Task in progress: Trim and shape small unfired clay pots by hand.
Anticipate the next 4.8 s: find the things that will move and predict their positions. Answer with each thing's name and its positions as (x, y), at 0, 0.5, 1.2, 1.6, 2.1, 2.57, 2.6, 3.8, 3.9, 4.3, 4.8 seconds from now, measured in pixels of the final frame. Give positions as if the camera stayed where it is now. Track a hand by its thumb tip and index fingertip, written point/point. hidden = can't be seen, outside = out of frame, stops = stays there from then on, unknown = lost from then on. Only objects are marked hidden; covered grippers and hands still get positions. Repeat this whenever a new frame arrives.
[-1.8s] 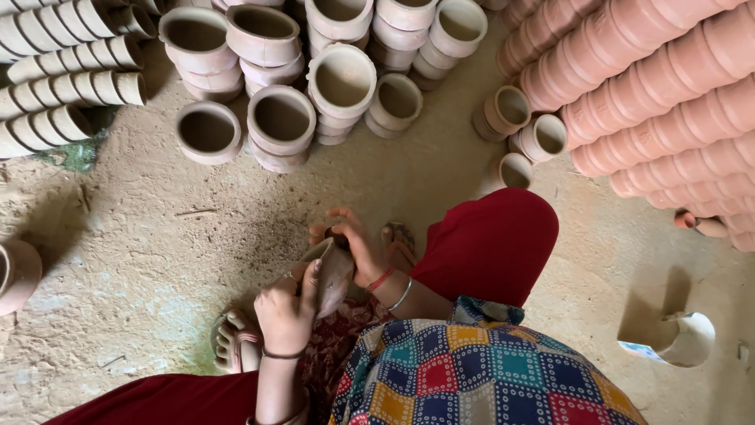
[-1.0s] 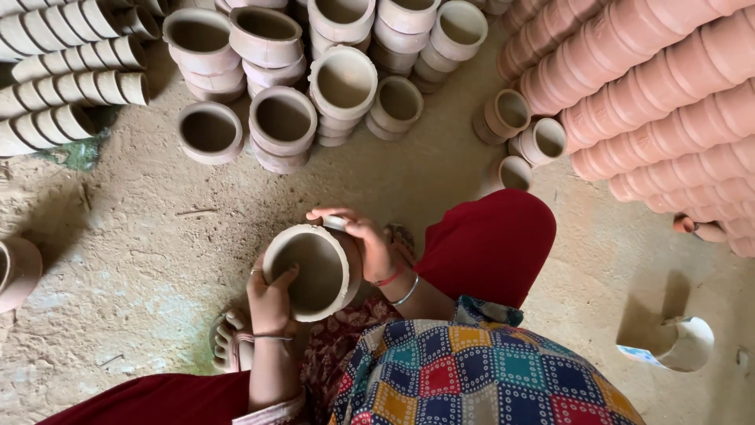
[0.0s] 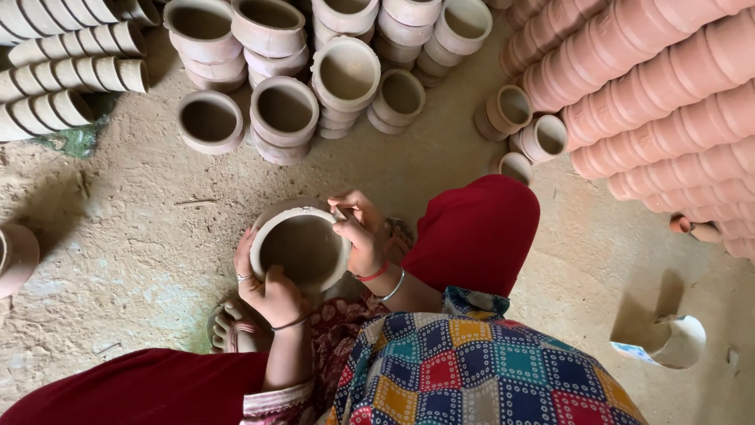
small unfired clay pot: (301, 248) (294, 247) (310, 272) (321, 288) (320, 282) (320, 295) (317, 295) (334, 300) (333, 301) (318, 284) (324, 255)
metal ring scraper: (341, 216) (339, 217) (349, 241) (336, 256) (346, 257) (333, 273) (333, 268) (340, 280) (335, 274) (351, 265) (377, 221)
left hand: (277, 270)/(257, 233) (276, 270)/(244, 235) (271, 288)/(284, 247) (287, 279)/(318, 250) (277, 276)/(258, 222) (304, 272)/(249, 226) (300, 269)/(243, 225) (301, 285)/(325, 256) (312, 288)/(313, 251) (278, 270)/(247, 227) (289, 263)/(281, 227)
right hand: (344, 225)/(334, 207) (337, 230)/(327, 211) (343, 255)/(335, 231) (327, 264)/(321, 247) (331, 258)/(329, 247) (319, 289)/(311, 280) (320, 286)/(309, 276) (335, 282)/(336, 275) (330, 284)/(326, 272) (330, 263)/(334, 248) (353, 235)/(359, 212)

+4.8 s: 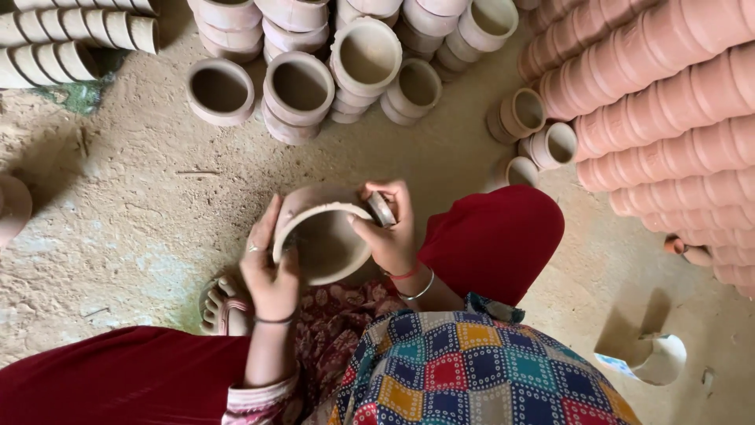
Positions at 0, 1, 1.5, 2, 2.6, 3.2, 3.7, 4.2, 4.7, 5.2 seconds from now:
small unfired clay pot: (323, 236) (322, 245) (308, 234) (322, 274) (317, 244) (327, 227) (324, 235) (325, 228) (308, 236) (328, 252)
metal ring scraper: (381, 209) (359, 215) (364, 196) (339, 252) (362, 212) (372, 203) (371, 180) (373, 197) (356, 193) (369, 194)
left hand: (287, 240)/(284, 202) (281, 254)/(294, 217) (276, 254)/(277, 208) (280, 249)/(299, 219) (289, 241)/(271, 207) (310, 258)/(269, 206) (299, 264)/(279, 211) (300, 253)/(275, 206) (241, 263)/(294, 222) (313, 294)/(307, 211)
right hand: (355, 219)/(364, 197) (348, 214)/(347, 204) (372, 199)/(359, 173) (326, 248)/(324, 232) (340, 226)/(335, 204) (367, 209)/(366, 181) (388, 191)/(369, 166) (377, 201)/(369, 188) (370, 200)/(357, 178) (357, 197)/(356, 185)

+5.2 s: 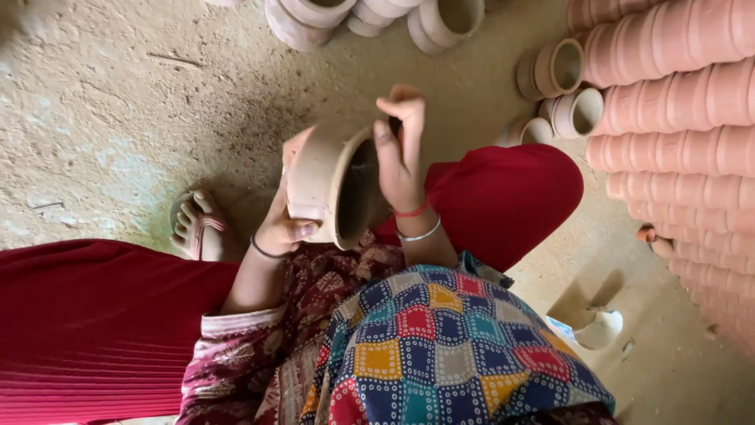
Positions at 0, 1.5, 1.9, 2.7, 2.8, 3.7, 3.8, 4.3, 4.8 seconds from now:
small unfired clay pot: (334, 183) (260, 126) (270, 133) (323, 137) (327, 136) (303, 171) (303, 176) (286, 172) (268, 158)
metal ring scraper: (393, 125) (329, 136) (329, 130) hidden hidden (321, 184) (312, 186) (302, 183) (316, 194)
left hand: (311, 228)/(315, 129) (215, 161)/(236, 115) (219, 161)/(246, 113) (249, 144)/(300, 125) (331, 179)/(295, 117) (265, 154)/(273, 201) (266, 155)/(274, 202) (271, 155)/(272, 196) (193, 135)/(241, 168)
right hand: (378, 125)/(381, 110) (314, 158)/(311, 149) (319, 145)/(316, 132) (376, 109)/(343, 102) (376, 109)/(344, 101) (300, 201)/(319, 142) (290, 201)/(307, 145) (281, 185)/(291, 148) (294, 205)/(300, 171)

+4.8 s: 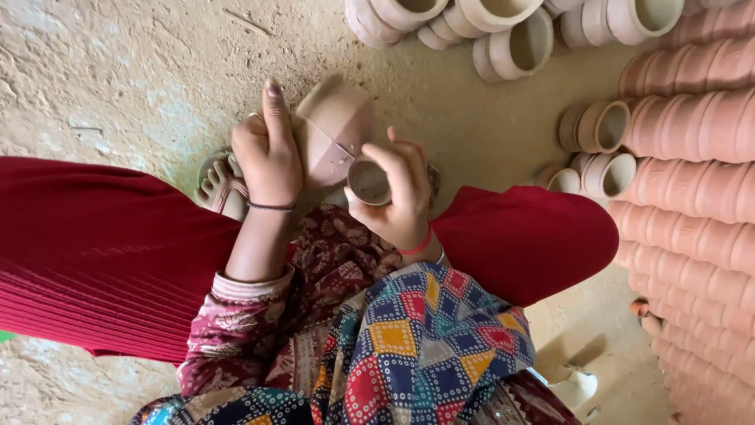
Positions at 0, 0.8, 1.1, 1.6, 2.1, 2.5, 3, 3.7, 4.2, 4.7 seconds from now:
small unfired clay pot: (330, 132) (341, 144) (386, 162) (365, 150) (342, 150) (326, 125) (349, 143) (323, 124) (376, 125) (349, 143)
metal ring scraper: (370, 181) (391, 164) (388, 165) (382, 167) (365, 173) (361, 185) (369, 171) (409, 149) (453, 112) (426, 128)
left hand: (269, 89)/(300, 134) (279, 96)/(290, 151) (355, 153)/(329, 177) (345, 133)/(344, 165) (335, 133)/(323, 168) (257, 95)/(281, 146) (322, 124)/(319, 136) (250, 93)/(280, 106) (315, 142)/(349, 108) (376, 216)/(378, 163)
right hand: (345, 185)/(363, 154) (367, 173)/(389, 136) (421, 142)/(391, 119) (363, 176)/(389, 124) (340, 172)/(376, 132) (342, 187)/(357, 155) (345, 170)/(379, 128) (401, 163)/(412, 116) (456, 124)/(443, 77) (436, 143)/(423, 88)

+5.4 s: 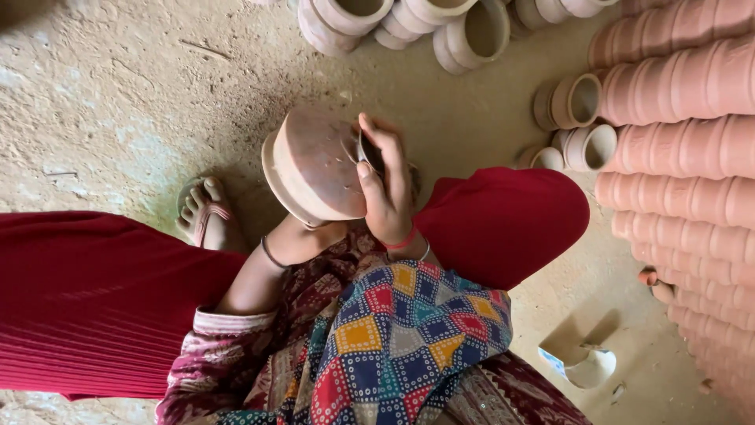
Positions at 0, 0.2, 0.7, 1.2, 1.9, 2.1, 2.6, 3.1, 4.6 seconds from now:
small unfired clay pot: (319, 166) (326, 157) (329, 174) (330, 174) (324, 170) (326, 174) (339, 177) (323, 185) (335, 187)
metal ring scraper: (370, 151) (411, 136) (372, 173) (395, 141) (390, 182) (388, 182) (392, 147) (399, 206) (411, 216)
left hand: (342, 228)/(358, 200) (340, 229)/(351, 203) (350, 236)/(370, 214) (347, 235)/(360, 182) (349, 238)/(353, 180) (351, 241)/(364, 184) (362, 249)/(364, 189) (316, 247)/(335, 167) (335, 261)/(354, 193)
right hand: (365, 162)/(368, 122) (426, 148)/(412, 101) (363, 181)/(369, 142) (401, 151)/(373, 117) (369, 194)/(379, 162) (359, 191)/(374, 166) (398, 160)/(384, 144) (384, 223)/(383, 190) (381, 225)/(397, 201)

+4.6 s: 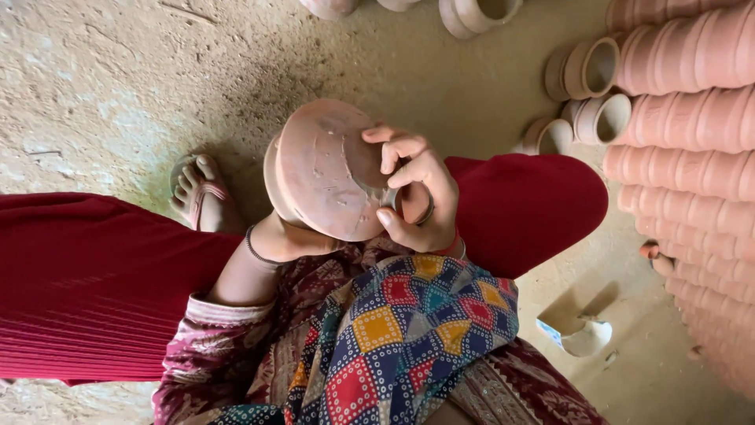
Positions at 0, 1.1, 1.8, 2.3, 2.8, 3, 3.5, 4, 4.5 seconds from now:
small unfired clay pot: (330, 170) (344, 176) (339, 178) (339, 170) (330, 169) (335, 174) (360, 185) (337, 181) (339, 187)
metal ring scraper: (412, 203) (403, 188) (398, 193) (417, 196) (398, 190) (405, 178) (413, 185) (421, 193) (413, 201)
left hand: (332, 247)/(351, 175) (348, 249)/(369, 197) (361, 248)/(371, 179) (321, 245)/(359, 162) (357, 236)/(374, 189) (364, 223)/(375, 172) (355, 247)/(391, 210) (309, 254)/(333, 171) (366, 254)/(366, 174)
right hand: (380, 212)/(397, 187) (377, 202)/(391, 180) (371, 206)/(384, 185) (397, 208)/(404, 178) (370, 202)/(383, 175) (384, 185)/(391, 165) (398, 182)/(401, 166) (387, 195)/(399, 165) (393, 210)/(404, 183)

